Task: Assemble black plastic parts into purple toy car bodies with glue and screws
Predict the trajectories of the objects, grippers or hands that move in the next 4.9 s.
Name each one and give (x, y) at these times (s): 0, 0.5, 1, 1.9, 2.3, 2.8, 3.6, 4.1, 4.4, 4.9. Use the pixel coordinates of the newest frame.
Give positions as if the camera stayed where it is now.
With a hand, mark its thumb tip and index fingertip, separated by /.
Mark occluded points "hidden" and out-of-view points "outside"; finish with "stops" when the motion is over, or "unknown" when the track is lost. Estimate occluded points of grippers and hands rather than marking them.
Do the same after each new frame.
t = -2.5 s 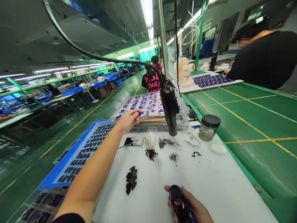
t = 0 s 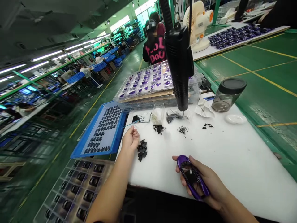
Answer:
purple toy car body: (192, 177) (192, 178) (192, 178) (187, 178) (186, 178) (187, 179) (188, 180) (193, 188) (183, 185) (179, 183)
right hand: (187, 156)/(176, 158) (187, 155)/(175, 157) (187, 157)/(175, 158) (185, 159)/(174, 155) (184, 160)/(174, 155) (185, 161)/(173, 161) (186, 159)/(174, 164) (183, 163)/(170, 168) (184, 169)/(176, 168) (179, 199)/(169, 175)

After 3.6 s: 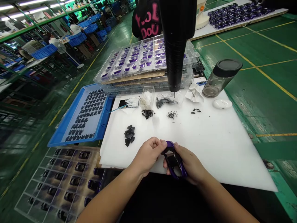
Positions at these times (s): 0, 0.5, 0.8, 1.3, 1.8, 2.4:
purple toy car body: (174, 160) (177, 167) (169, 165) (165, 164) (164, 162) (178, 154)
left hand: (168, 142)/(161, 148) (164, 163)/(170, 142) (159, 164)/(164, 140) (156, 164)/(161, 142) (156, 163)/(159, 140) (175, 146)/(171, 133)
right hand: (173, 142)/(161, 147) (171, 145)/(157, 151) (170, 151)/(163, 151) (164, 177)/(155, 157) (164, 175)/(156, 152) (175, 155)/(171, 150)

